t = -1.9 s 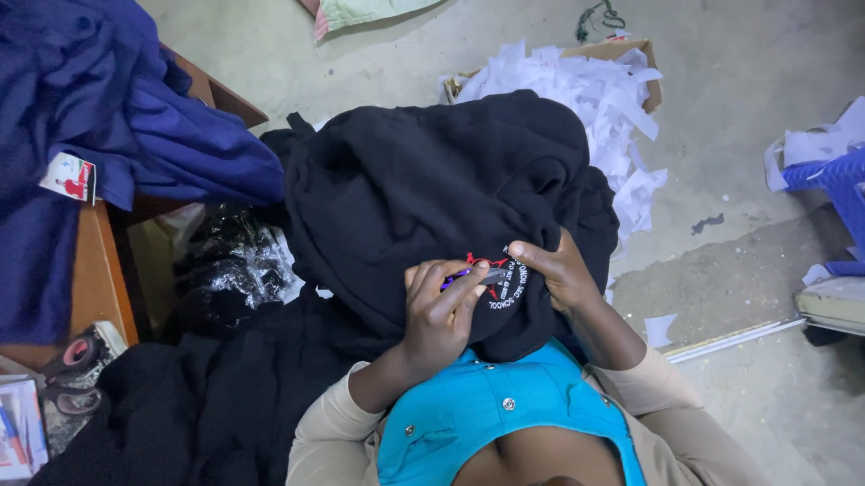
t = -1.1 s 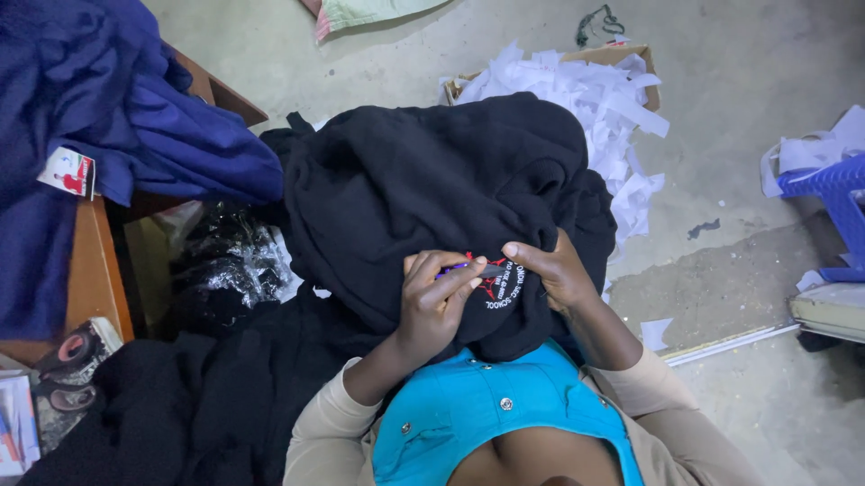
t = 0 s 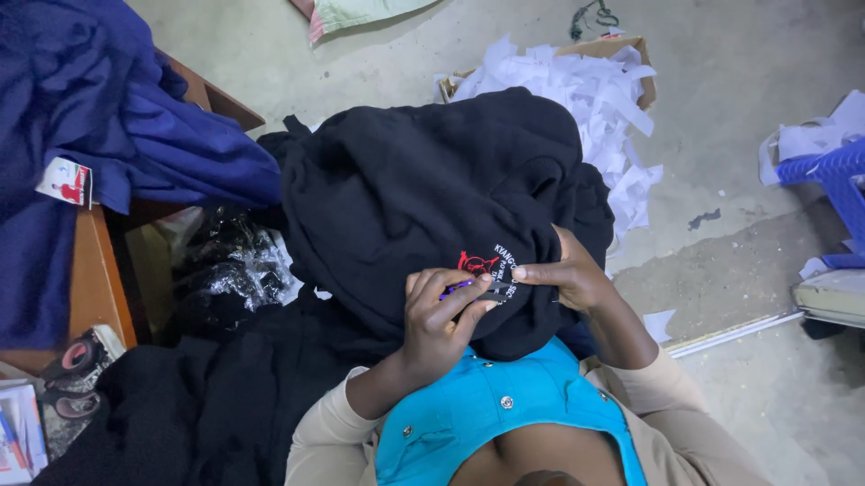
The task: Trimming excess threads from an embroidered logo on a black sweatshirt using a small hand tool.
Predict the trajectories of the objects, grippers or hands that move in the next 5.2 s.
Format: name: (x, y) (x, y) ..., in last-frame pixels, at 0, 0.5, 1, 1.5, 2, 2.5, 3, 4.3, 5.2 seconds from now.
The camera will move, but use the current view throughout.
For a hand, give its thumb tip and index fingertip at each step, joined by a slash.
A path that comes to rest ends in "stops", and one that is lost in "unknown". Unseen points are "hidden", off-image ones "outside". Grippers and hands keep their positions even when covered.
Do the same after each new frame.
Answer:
right hand: (511, 276)/(502, 227) (507, 273)/(504, 230) (506, 272)/(503, 230) (503, 273)/(500, 230) (504, 272)/(501, 229) (507, 256)/(497, 224) (511, 240)/(500, 230) stops

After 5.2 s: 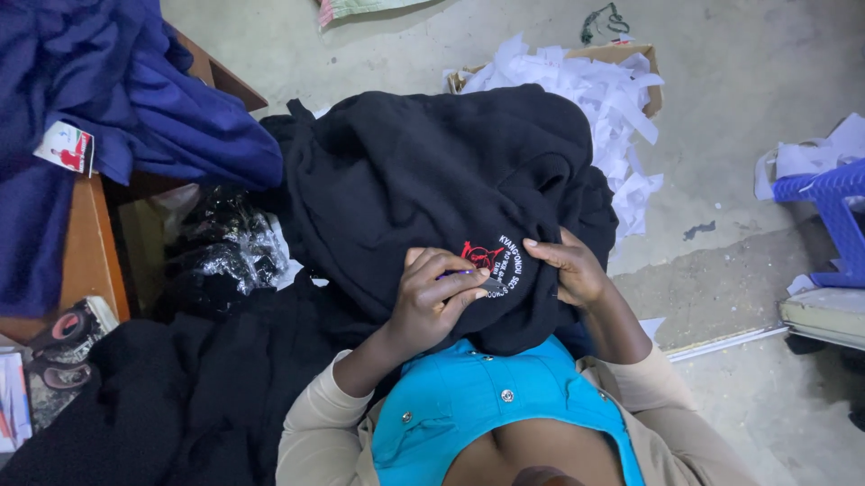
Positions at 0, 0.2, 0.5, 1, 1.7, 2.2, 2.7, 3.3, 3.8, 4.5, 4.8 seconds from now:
purple-handled thread snips: (470, 279) (472, 279) (473, 282) (475, 279) (476, 347) (424, 325) (413, 275) (472, 324) (376, 215) (316, 207) (331, 207)
black sweatshirt with embroidered logo: (439, 208) (440, 208) (441, 209) (442, 209) (445, 215) (445, 210) (445, 211) (443, 207) (452, 207) (401, 147) (402, 145)
left hand: (487, 291)/(488, 276) (487, 292)/(488, 279) (486, 290)/(484, 282) (490, 287)/(489, 279) (510, 382)/(503, 354) (449, 322)/(475, 297) (444, 273)/(452, 255) (472, 285)/(502, 271) (376, 206)/(393, 188) (323, 205)/(327, 211) (330, 200)/(328, 202)
right hand: (524, 235)/(518, 228) (526, 237)/(520, 229) (517, 240)/(506, 224) (517, 239)/(508, 227) (520, 239)/(499, 222) (525, 236)/(512, 217) (531, 239)/(512, 214) (528, 245)/(513, 205) (487, 174)/(480, 153) (359, 200)/(343, 174) (354, 202)/(342, 172)

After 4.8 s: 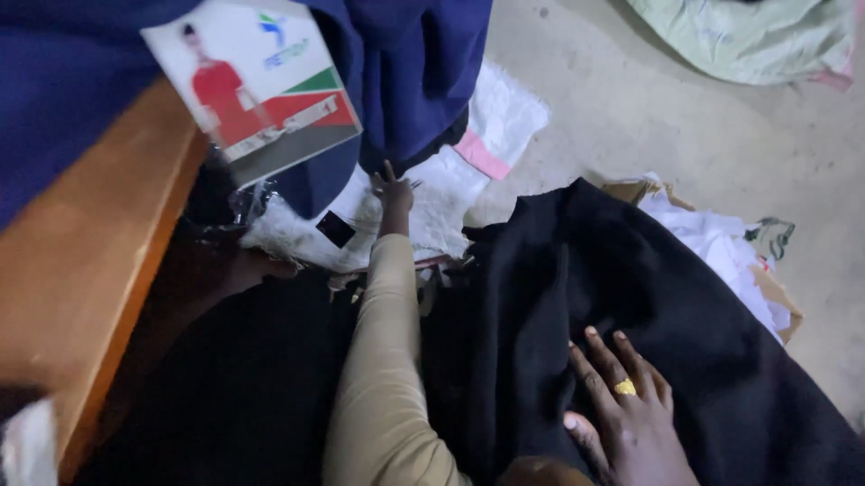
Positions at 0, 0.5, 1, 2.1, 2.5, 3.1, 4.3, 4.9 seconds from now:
purple-handled thread snips: (409, 186) (456, 215) (679, 355) outside outside outside outside outside
black sweatshirt with embroidered logo: (635, 337) (646, 352) (678, 471) hidden hidden hidden hidden hidden
black sweatshirt with embroidered logo: (419, 151) (423, 151) outside hidden outside outside outside outside
left hand: (416, 183)/(408, 176) (447, 125)/(434, 110) (784, 316)/(795, 305) unknown
right hand: (564, 418)/(573, 350) (563, 401)/(568, 342) (755, 346)/(731, 305) outside outside outside outside outside

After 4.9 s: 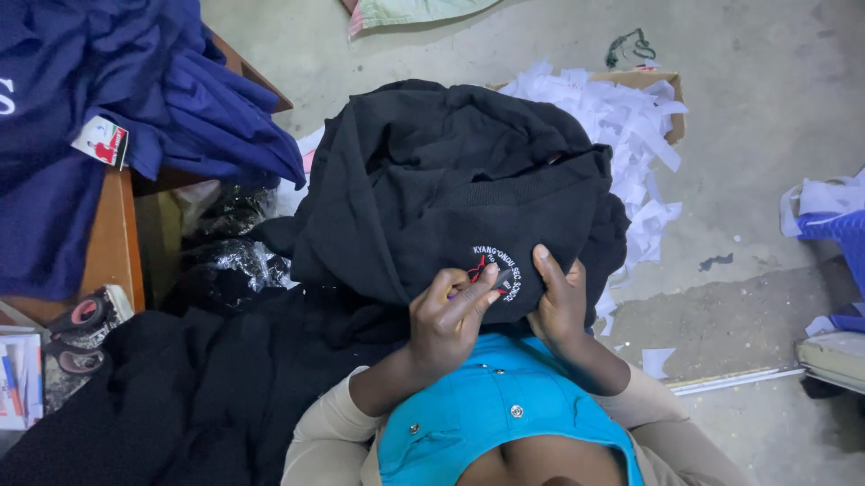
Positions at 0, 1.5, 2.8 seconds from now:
right hand: (536, 238)/(532, 239) (518, 250)/(526, 240) (521, 258)/(529, 244)

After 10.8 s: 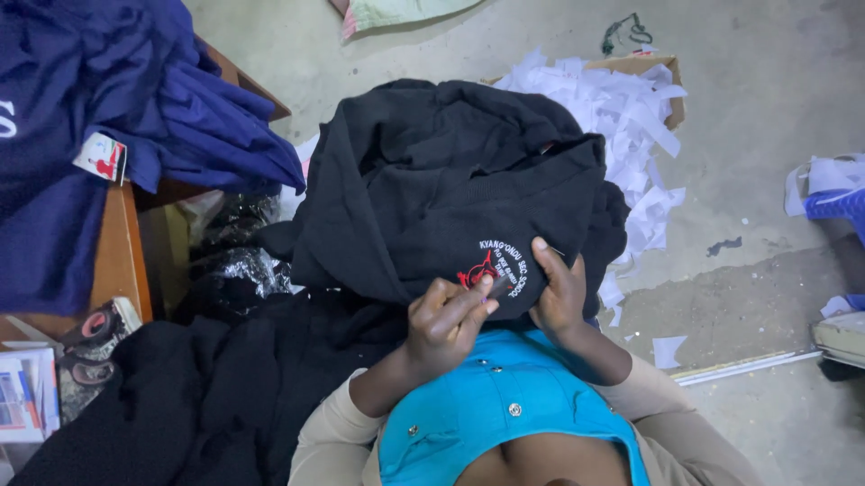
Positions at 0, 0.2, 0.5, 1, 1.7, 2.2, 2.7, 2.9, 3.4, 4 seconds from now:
purple-handled thread snips: (487, 294) (492, 295) (492, 295) (486, 292) (472, 288) (474, 291) (469, 285) (468, 285) (466, 283) (462, 277)
left hand: (494, 300)/(491, 285) (499, 302)/(500, 286) (498, 301)/(500, 284) (493, 297)/(497, 288) (481, 287)/(481, 266) (478, 298)/(475, 274) (470, 294)/(472, 270) (466, 294)/(470, 270) (465, 290)/(470, 271) (461, 281)/(466, 270)
right hand: (523, 237)/(525, 233) (523, 237)/(526, 233) (522, 234)/(525, 231) (521, 237)/(522, 236) (535, 240)/(532, 237) (554, 219)/(533, 208) (555, 222)/(531, 211) (553, 223)/(530, 212) (552, 222)/(529, 213) (549, 223)/(524, 218)

